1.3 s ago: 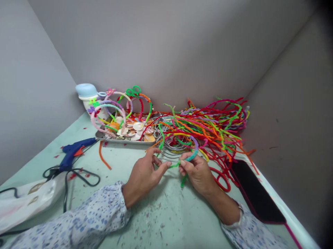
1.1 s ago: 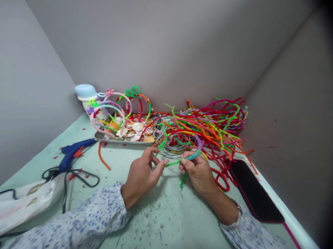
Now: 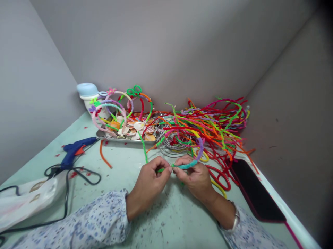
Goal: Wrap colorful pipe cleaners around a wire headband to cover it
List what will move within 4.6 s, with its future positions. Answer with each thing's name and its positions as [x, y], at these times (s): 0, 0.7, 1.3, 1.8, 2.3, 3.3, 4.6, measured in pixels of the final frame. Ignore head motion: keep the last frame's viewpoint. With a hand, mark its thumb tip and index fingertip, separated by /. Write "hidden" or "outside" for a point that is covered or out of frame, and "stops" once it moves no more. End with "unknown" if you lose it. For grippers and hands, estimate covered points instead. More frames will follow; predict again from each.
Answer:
multicolored wrapped wire headband: [189, 131] [185, 132] [180, 135] [177, 137] [183, 135] stops
long green pipe cleaner: [147, 159] [144, 157] [145, 152] [147, 145] [159, 149] [166, 144] [158, 145]
left hand: [171, 167]/[169, 173] [169, 170]/[173, 168] [167, 168]/[171, 171] [169, 168]/[172, 169] [170, 169]/[176, 166] [168, 168]/[174, 168] [168, 169]/[174, 170]

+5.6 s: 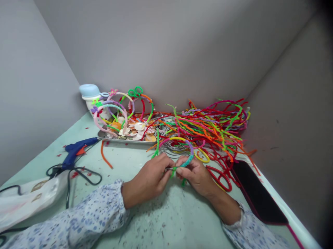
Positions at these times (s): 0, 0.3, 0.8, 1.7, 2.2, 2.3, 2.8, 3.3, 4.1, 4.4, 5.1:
multicolored wrapped wire headband: [180, 138] [180, 139] [179, 138] [185, 142] [190, 141] [190, 142] [198, 140] [197, 137] [191, 138] [192, 137] [199, 137]
long green pipe cleaner: [158, 147] [159, 145] [159, 145] [160, 158] [164, 153] [164, 154] [159, 154] [161, 151] stops
left hand: [170, 172]/[175, 173] [170, 168]/[174, 171] [169, 166]/[172, 168] [163, 168]/[162, 157] [175, 177]/[177, 175] [175, 176]/[176, 177] [173, 173]/[173, 157] [173, 172]/[177, 166] [174, 166]/[170, 176] [173, 168]/[167, 176] [172, 178]/[175, 167]
right hand: [177, 169]/[178, 168] [183, 163]/[179, 163] [180, 170]/[177, 165] [183, 172]/[179, 174] [184, 171]/[180, 172] [183, 171]/[179, 172] [185, 167]/[181, 167] [185, 166]/[182, 165] [179, 173]/[174, 170] [177, 174]/[172, 171] [186, 163]/[183, 163]

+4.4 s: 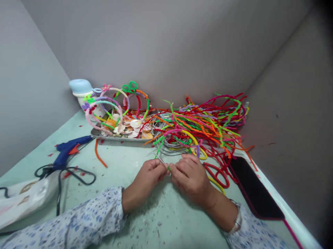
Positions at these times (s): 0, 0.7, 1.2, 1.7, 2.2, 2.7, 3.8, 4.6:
multicolored wrapped wire headband: [188, 133] [196, 134] [189, 137] [194, 137] [199, 136] [204, 134] [194, 145] [181, 148]
long green pipe cleaner: [158, 150] [158, 148] [150, 161] [164, 164] [163, 166] [154, 156] [121, 207] [129, 194]
left hand: [169, 166]/[163, 174] [168, 176]/[171, 166] [161, 169]/[168, 157] [165, 181]/[183, 171] [165, 178]/[178, 163] [160, 154]/[162, 143] [125, 138]/[134, 132] [166, 176]/[170, 175]
right hand: [174, 172]/[168, 169] [182, 160]/[179, 161] [181, 166]/[177, 167] [184, 165]/[181, 166] [189, 160]/[185, 161] [189, 159]/[185, 159] [186, 173]/[183, 174] [182, 182]/[174, 178]

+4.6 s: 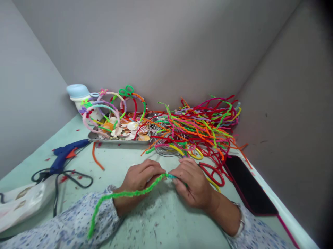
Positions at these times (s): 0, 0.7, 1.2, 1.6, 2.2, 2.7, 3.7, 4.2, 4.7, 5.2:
multicolored wrapped wire headband: [176, 148] [176, 142] [169, 133] [172, 135] [175, 134] [172, 142] [177, 130] [176, 131] [179, 131] [179, 131]
long green pipe cleaner: [125, 194] [123, 177] [119, 195] [123, 196] [128, 161] [131, 153] [136, 142] [136, 143] [137, 147] [138, 148]
left hand: [161, 176]/[166, 175] [162, 173]/[161, 179] [159, 173]/[161, 175] [162, 178]/[165, 181] [162, 174]/[163, 181] [162, 172]/[161, 178] [159, 175]/[166, 174] stops
right hand: [177, 181]/[170, 178] [177, 178]/[167, 174] [174, 174]/[173, 174] [170, 175]/[168, 176] [167, 173]/[166, 171] [166, 174]/[164, 174] [171, 169]/[170, 174] stops

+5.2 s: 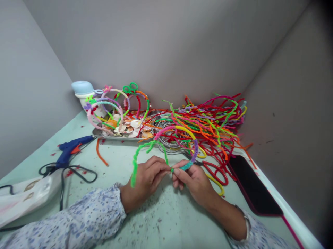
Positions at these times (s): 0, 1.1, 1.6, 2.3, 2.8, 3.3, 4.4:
multicolored wrapped wire headband: [184, 129] [182, 130] [181, 138] [179, 145] [179, 147] [174, 145] [196, 124]
long green pipe cleaner: [143, 145] [154, 153] [163, 153] [159, 156] [161, 157] [152, 163] [154, 153]
right hand: [174, 168]/[173, 172] [174, 169]/[173, 171] [175, 171]/[172, 172] [175, 172]/[171, 171] [176, 171]/[172, 171] [174, 172]/[170, 170] [182, 160]/[179, 160]

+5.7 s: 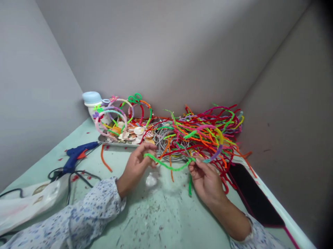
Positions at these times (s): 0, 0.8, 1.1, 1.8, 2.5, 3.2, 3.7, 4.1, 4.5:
multicolored wrapped wire headband: [212, 127] [195, 131] [186, 134] [183, 137] [182, 139] [178, 146] [171, 162] [169, 164] [168, 164]
long green pipe cleaner: [169, 168] [173, 214] [174, 222] [144, 192] [138, 174] [138, 168] [137, 176] [136, 177] [144, 175]
left hand: [155, 154]/[158, 149] [172, 179]/[175, 180] [168, 179]/[175, 175] [167, 176]/[171, 176] [170, 175]/[173, 184] [172, 171]/[171, 178] [170, 173]/[170, 179] stops
right hand: [196, 158]/[197, 160] [188, 166]/[188, 164] [181, 169]/[179, 169] [178, 174]/[175, 174] [177, 175]/[174, 174] [175, 178]/[172, 178] [176, 184]/[171, 181] stops

